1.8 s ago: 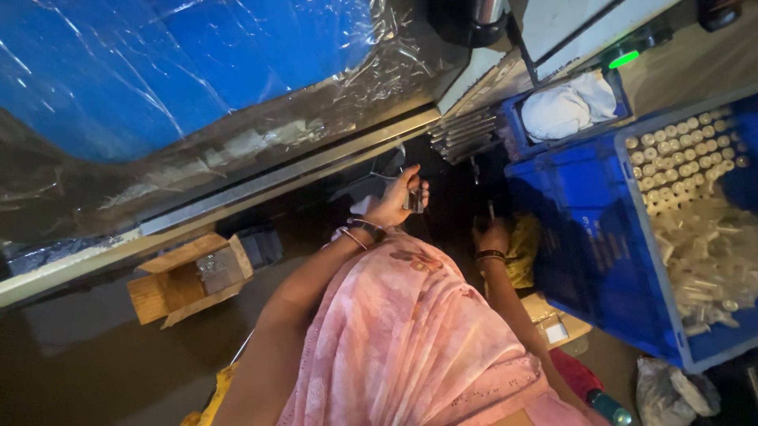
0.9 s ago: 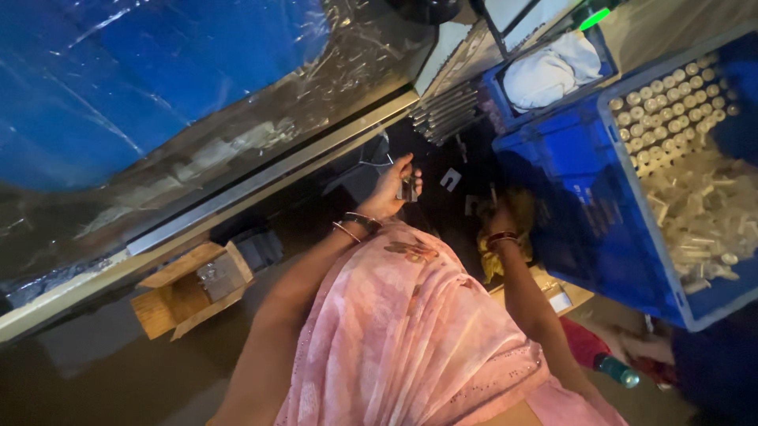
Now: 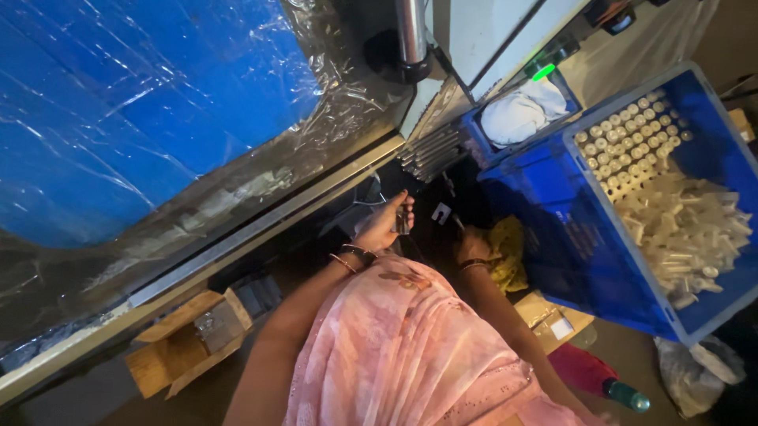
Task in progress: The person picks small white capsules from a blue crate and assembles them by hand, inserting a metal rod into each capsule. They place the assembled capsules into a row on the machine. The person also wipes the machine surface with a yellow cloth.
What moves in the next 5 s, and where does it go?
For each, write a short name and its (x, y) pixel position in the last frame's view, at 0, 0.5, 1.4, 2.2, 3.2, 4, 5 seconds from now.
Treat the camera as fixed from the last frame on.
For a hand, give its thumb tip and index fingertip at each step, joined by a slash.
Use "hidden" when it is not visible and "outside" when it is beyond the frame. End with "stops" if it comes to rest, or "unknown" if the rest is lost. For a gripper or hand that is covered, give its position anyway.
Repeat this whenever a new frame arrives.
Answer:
metal rod: (459, 222) (478, 195) (443, 206) hidden hidden (469, 203) (502, 199)
stack of small metal plates: (403, 220) (414, 230) (423, 237) (421, 234) (402, 215) (411, 231) (415, 228)
left hand: (406, 188)/(413, 200) (432, 208)/(439, 203) (437, 209)/(442, 220) (431, 204)/(429, 220) (402, 186)/(416, 192) (430, 211)/(430, 214) (430, 203)/(430, 209)
right hand: (452, 231)/(462, 222) (457, 209)/(463, 205) (432, 219)/(444, 195) (429, 228)/(442, 213) (434, 210)/(441, 214) (444, 205)/(457, 205) (503, 190)/(507, 185)

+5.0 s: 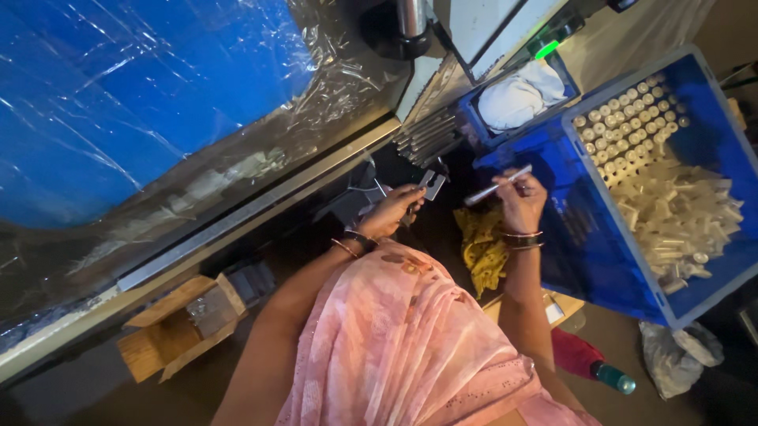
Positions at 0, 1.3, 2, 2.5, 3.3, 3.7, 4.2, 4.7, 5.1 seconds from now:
metal rod: (497, 185) (442, 201) (466, 212) (493, 221) (648, 190) (606, 194) (622, 190) (606, 189) (545, 180)
stack of small metal plates: (410, 213) (421, 214) hidden hidden (448, 228) stops
U-shaped metal plate: (432, 183) (433, 192) (431, 196) (445, 222) hidden hidden hidden hidden hidden
left hand: (425, 188)/(425, 194) (429, 193)/(434, 181) (440, 175)/(436, 192) (461, 222)/(447, 221) (585, 175)/(609, 167) (597, 157)/(623, 159) (586, 160)/(613, 163) (599, 154)/(619, 154) (593, 186)/(600, 175)
right hand: (499, 176)/(504, 170) (419, 206)/(432, 194) (448, 193)/(452, 211) (474, 218)/(492, 206) (657, 197)/(681, 190) (610, 193)/(625, 184) (629, 194)/(642, 187) (621, 188)/(629, 184) (628, 177)/(635, 173)

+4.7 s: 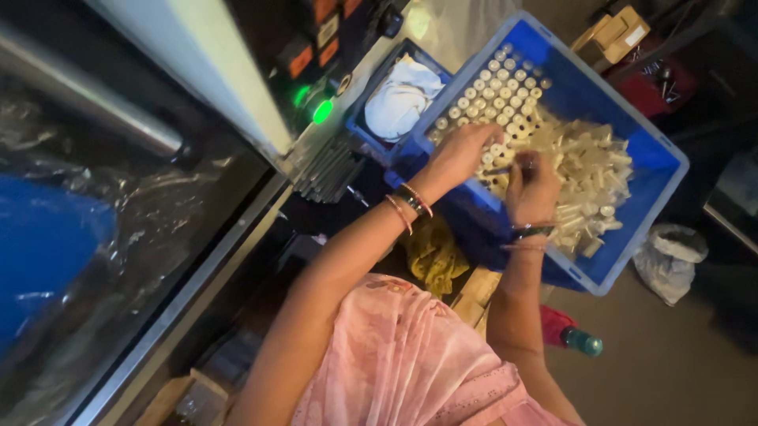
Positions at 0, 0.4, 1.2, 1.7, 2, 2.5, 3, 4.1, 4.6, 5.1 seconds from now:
yellow cloth: (435, 254) (435, 254) (435, 254) (435, 254) (435, 254) (435, 254) (435, 254) (435, 254) (422, 253) (392, 256)
metal rod: (502, 170) (445, 179) (352, 194) (350, 220) hidden hidden hidden hidden hidden hidden
left hand: (480, 142)/(498, 136) (482, 179)/(484, 165) (352, 244)/(353, 227) (333, 243)/(333, 228) (335, 247)/(336, 235) (342, 238)/(325, 228) (360, 236)/(340, 240) (307, 214)/(334, 217) (343, 178)/(364, 187) (414, 247)/(414, 189)
right hand: (515, 165)/(521, 159) (511, 158)/(516, 153) (345, 204)/(345, 193) (339, 199)/(339, 189) (344, 181)/(336, 165) (340, 231)/(329, 220) (360, 237)/(346, 230) (358, 219)/(355, 219) (411, 249)/(412, 224) (383, 242)/(393, 214)

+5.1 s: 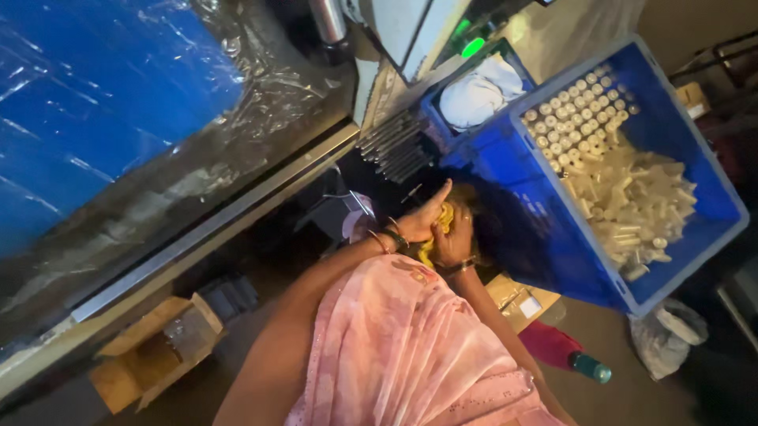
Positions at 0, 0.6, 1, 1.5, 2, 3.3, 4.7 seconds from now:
yellow cloth: (438, 231) (464, 239) (441, 206) (478, 214) (448, 229) (391, 219) (450, 200)
left hand: (461, 228)/(472, 177) (458, 221)/(460, 231) (432, 187)/(451, 197) (428, 187)/(474, 212) (434, 174)/(454, 180) (401, 177)/(412, 180) (448, 221)/(454, 197)
right hand: (430, 217)/(446, 194) (463, 201)/(462, 211) (430, 217)/(444, 194) (489, 177)/(479, 169) (462, 180)/(441, 149) (391, 235)/(387, 196) (443, 188)/(451, 168)

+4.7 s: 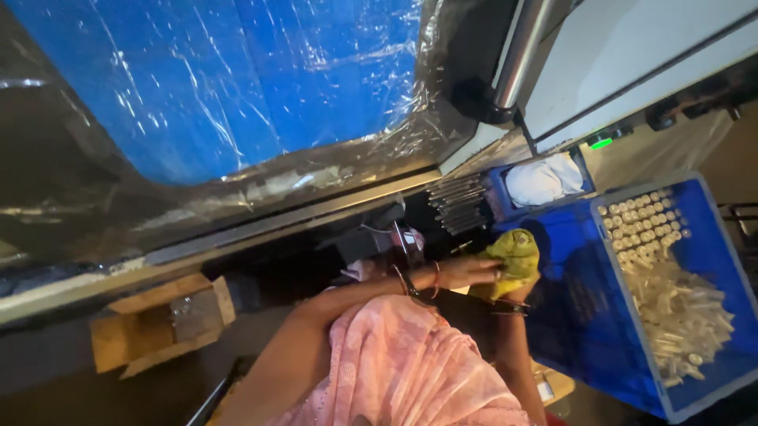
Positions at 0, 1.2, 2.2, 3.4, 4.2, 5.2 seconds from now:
yellow cloth: (510, 262) (454, 271) stops
left hand: (498, 280)/(504, 262) (306, 74)/(275, 0) (251, 55)/(240, 10) (246, 53)/(239, 16) unknown
right hand: (500, 250)/(510, 234) (342, 43)/outside (358, 43)/outside (355, 42)/outside (356, 43)/outside (330, 52)/outside

